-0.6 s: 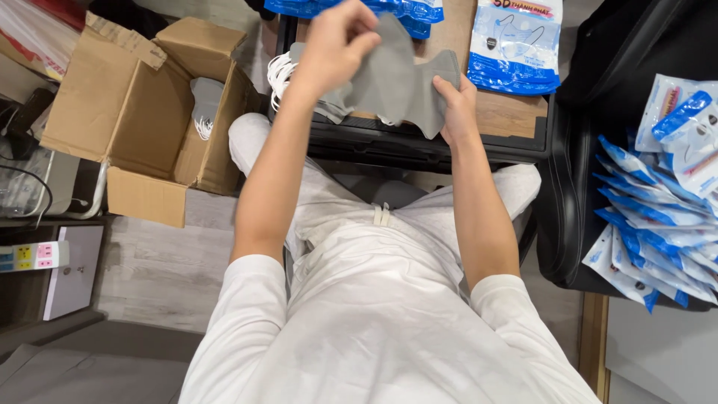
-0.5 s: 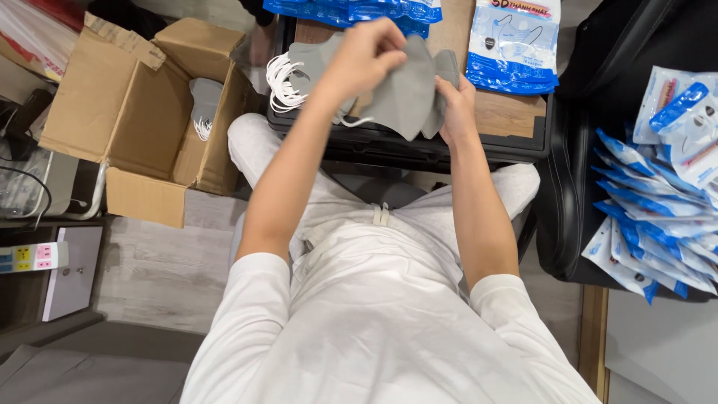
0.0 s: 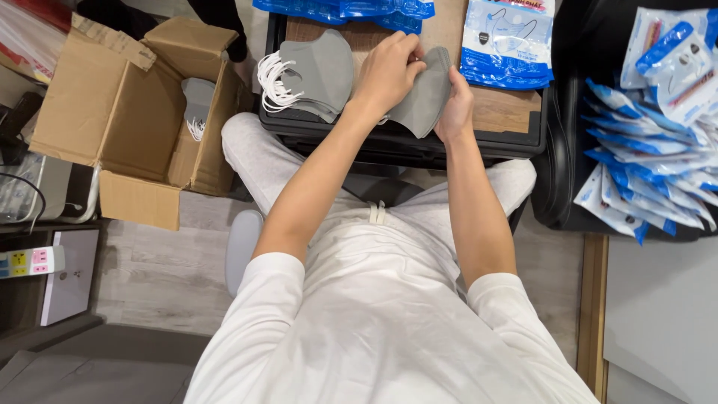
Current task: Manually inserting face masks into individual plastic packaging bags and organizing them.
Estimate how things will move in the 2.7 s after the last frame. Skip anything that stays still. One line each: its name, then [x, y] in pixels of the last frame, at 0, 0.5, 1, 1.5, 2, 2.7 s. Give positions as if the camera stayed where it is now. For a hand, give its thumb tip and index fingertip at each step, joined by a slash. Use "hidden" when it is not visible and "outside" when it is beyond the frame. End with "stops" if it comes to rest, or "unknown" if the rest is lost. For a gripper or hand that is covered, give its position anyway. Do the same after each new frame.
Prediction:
small bunch of grey face masks: [424, 94] [423, 95] [414, 93] [414, 94] [422, 93] [408, 92]
grey face mask: [320, 70] [320, 70] [320, 70] [326, 72] [384, 77] [410, 90]
left hand: [421, 63]/[415, 63] [424, 63]/[418, 62] [343, 41]/[323, 15] [334, 50]/[321, 30] [381, 40]/[381, 32] [228, 151]/[180, 140]
right hand: [452, 65]/[426, 62] [434, 70]/[425, 65] [424, 76]/[425, 72] [425, 76]/[424, 71] [427, 74]/[425, 70] [421, 73]/[420, 77]

